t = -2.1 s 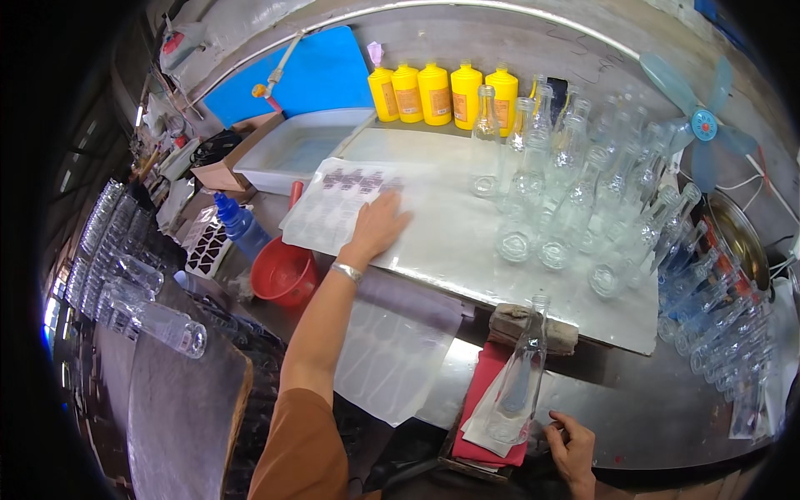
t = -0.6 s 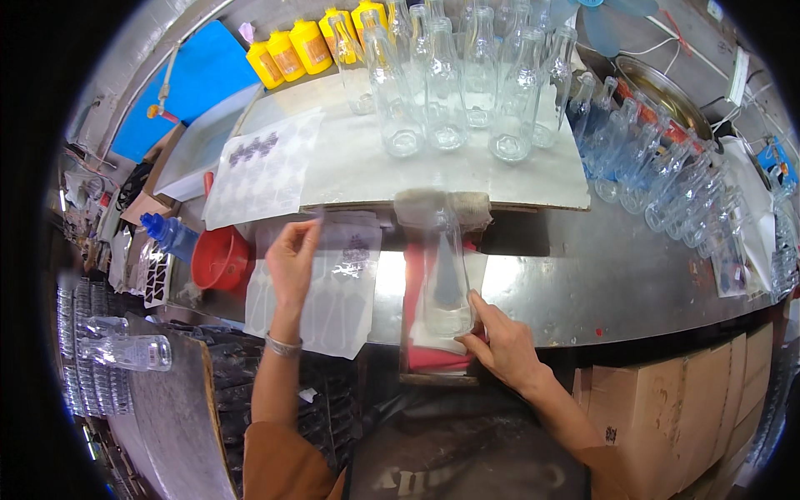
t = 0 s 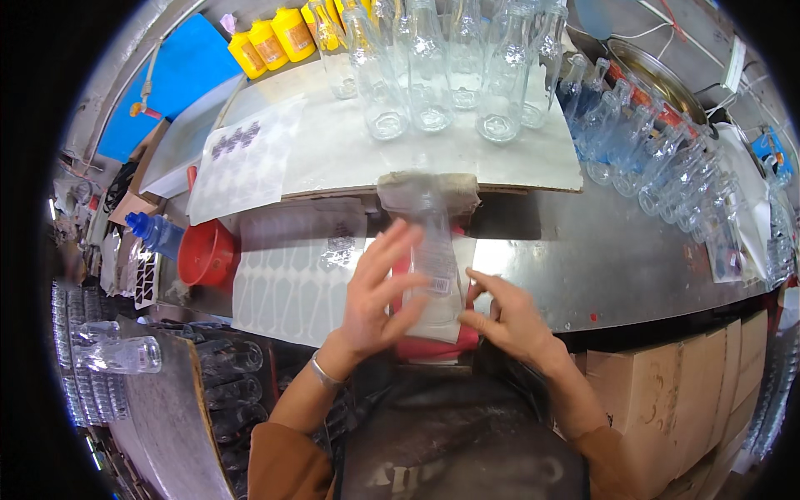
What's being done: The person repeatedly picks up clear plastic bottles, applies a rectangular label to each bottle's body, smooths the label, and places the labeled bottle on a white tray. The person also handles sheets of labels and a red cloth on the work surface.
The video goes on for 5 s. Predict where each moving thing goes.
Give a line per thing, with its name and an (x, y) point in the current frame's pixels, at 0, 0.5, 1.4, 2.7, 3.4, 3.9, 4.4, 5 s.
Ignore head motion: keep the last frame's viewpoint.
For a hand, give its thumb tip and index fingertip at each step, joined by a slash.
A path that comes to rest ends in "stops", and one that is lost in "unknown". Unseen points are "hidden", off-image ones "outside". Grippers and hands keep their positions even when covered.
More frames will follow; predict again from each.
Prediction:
clear bottle: (434, 260) (432, 258) (432, 258) (434, 248) (432, 263) (435, 258) (436, 256) (236, 102)
black squeegee card: hidden hidden (513, 277) hidden (438, 325) (441, 215) (431, 392) (492, 313)
left hand: (421, 296)/(429, 277) (417, 282)/(418, 244) (427, 283)/(425, 244) (446, 322)/(382, 262) (430, 330)/(382, 258) (437, 334)/(392, 265) (428, 186)/(406, 146) (226, 58)/(203, 44)
right hand: (465, 313)/(470, 268) (457, 280)/(454, 252) (517, 236)/(500, 242) (408, 288)/(411, 280) (459, 327)/(452, 313) (456, 227)/(455, 207) (432, 401)/(429, 391) (497, 315)/(494, 301)

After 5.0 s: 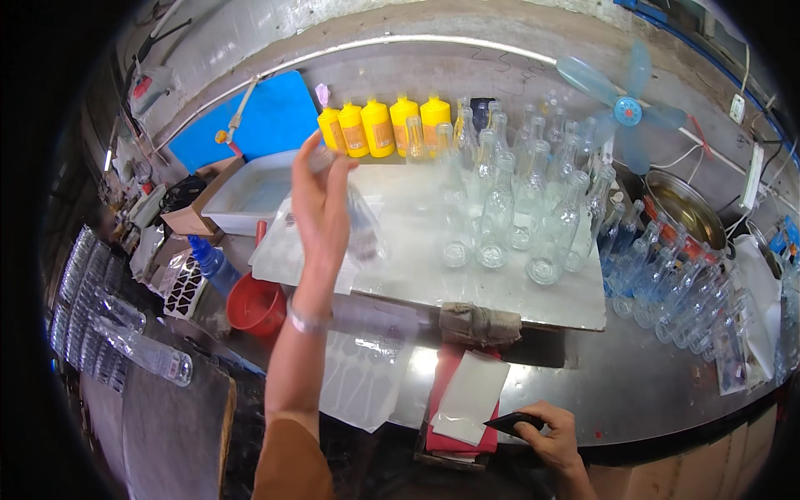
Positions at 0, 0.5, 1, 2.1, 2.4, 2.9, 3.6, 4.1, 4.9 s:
clear bottle: (351, 215) (389, 170) (393, 183) stops
clear bottle: (418, 172) (418, 172) (401, 176) (477, 371) stops
black squeegee card: (512, 424) (504, 403) (498, 417) (493, 408) (522, 447) (529, 450) (526, 456) (524, 454) (535, 454)
translucent white cover sheet: (362, 362) (362, 362) (362, 362) (362, 362) (362, 362) (347, 362) (348, 361) (354, 361) (346, 363)
left hand: (342, 161)/(320, 133) (393, 122)/(378, 111) (402, 140)/(392, 129) (468, 402)/(460, 359) (397, 404)/(384, 370) (378, 422)/(373, 411) (374, 414)/(369, 410) (356, 339)/(344, 341) (367, 419)/(362, 416)
right hand: (516, 426)/(516, 415) (504, 408)/(508, 397) (498, 423)/(502, 407) (478, 413)/(488, 385) (521, 411)/(516, 390) (525, 415)/(517, 410) (522, 424)/(514, 419) (522, 424)/(514, 419) (531, 427)/(524, 420)

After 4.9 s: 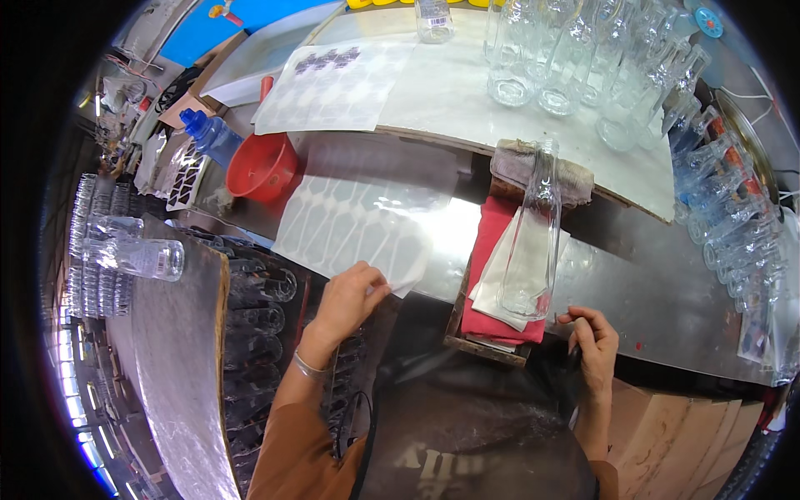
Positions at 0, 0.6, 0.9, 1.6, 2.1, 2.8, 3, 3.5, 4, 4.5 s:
black squeegee card: (576, 354) hidden hidden hidden hidden hidden hidden hidden hidden (555, 276)
translucent white cover sheet: (365, 219) (347, 225) (338, 226) (344, 214) (347, 213) (310, 217) (320, 213) (348, 203) (351, 165) (343, 103)
left hand: (387, 290)/(381, 287) (383, 287)/(381, 288) (385, 284)/(380, 285) (357, 237)/(355, 238) (365, 233)/(362, 234) (390, 182)/(386, 185) (419, 187)/(413, 191) (337, 229)/(347, 202) (340, 163)/(349, 153) (322, 38)/(342, 23)
right hand: (577, 319)/(569, 309) (394, 338)/(399, 288) (408, 331)/(403, 288) (386, 334)/(378, 283) (379, 309)/(364, 271) (387, 351)/(380, 308) (394, 347)/(387, 300) (407, 361)/(401, 316) (422, 366)/(417, 320) (525, 196)/(515, 152)

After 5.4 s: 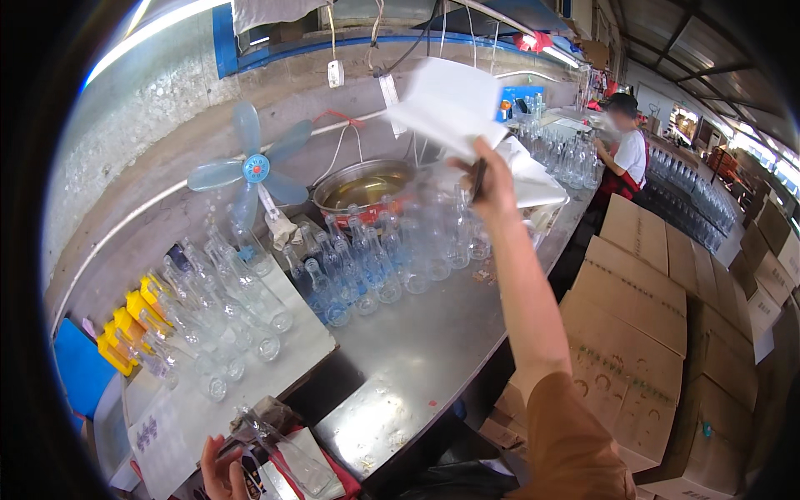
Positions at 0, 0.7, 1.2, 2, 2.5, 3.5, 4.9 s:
black squeegee card: (478, 179) (387, 404) (388, 430) (327, 484) (326, 451) (335, 464) hidden
black and gold tie-shaped label: outside outside outside (282, 496) (286, 470) (274, 460) (288, 467)
left hand: (235, 464)/(210, 437) outside outside outside/(273, 483) (311, 475)/(268, 455) (296, 465)/(270, 441) (308, 479)/(279, 457)
right hand: (477, 136)/(463, 146) (350, 379)/(335, 379) (353, 409)/(344, 412) (314, 494)/(306, 488) (284, 436)/(295, 430) (318, 480)/(308, 447) (313, 468)/(310, 454)

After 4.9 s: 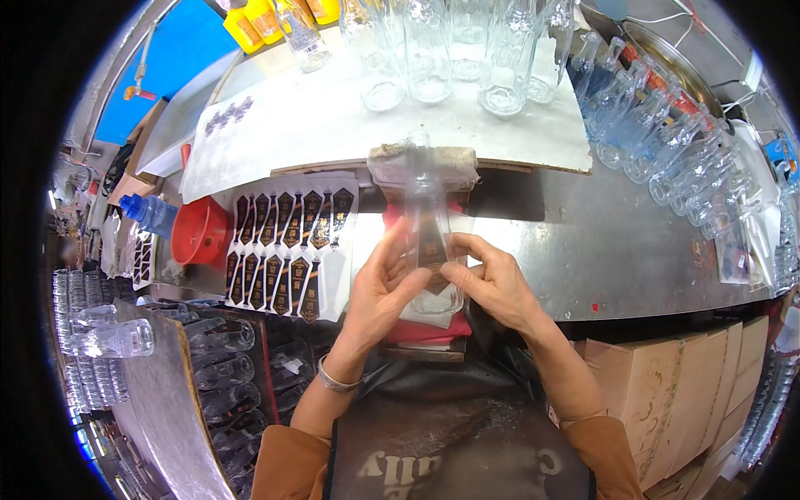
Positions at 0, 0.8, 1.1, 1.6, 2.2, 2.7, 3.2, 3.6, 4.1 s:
black squeegee card: hidden (474, 264) (473, 265) hidden hidden hidden (468, 270) (469, 269) (484, 214)
left hand: (424, 273)/(407, 219) (425, 251)/(416, 200) (427, 252)/(418, 201) (426, 251)/(404, 190) (435, 274)/(402, 207) (435, 274)/(400, 208) (439, 277)/(401, 211) stops
right hand: (445, 267)/(447, 242) (435, 193)/(436, 218) (433, 196)/(436, 222) (437, 189)/(430, 217) (433, 228)/(431, 211) (432, 230)/(429, 215) (460, 222)/(431, 191) (460, 223)/(429, 191) (491, 191)/(487, 177)

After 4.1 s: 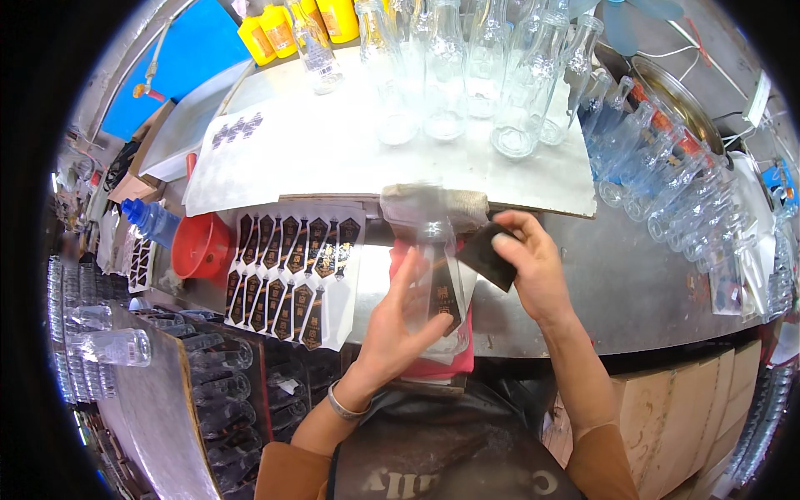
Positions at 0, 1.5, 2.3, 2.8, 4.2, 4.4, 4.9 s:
black squeegee card: (490, 256) (481, 298) (490, 231) (478, 218) (442, 238) (435, 259) (457, 362)
left hand: (448, 319)/(411, 251) (438, 308)/(408, 240) (442, 302)/(427, 244) (443, 302)/(421, 238) (387, 263)/(388, 243) (400, 304)/(382, 257) (431, 354)/(398, 278)
right hand: (499, 234)/(495, 219) (443, 239)/(448, 248) (490, 227)/(489, 199) (476, 219)/(466, 190) (459, 228)/(443, 207) (448, 288)/(433, 275) (469, 348)/(456, 343)

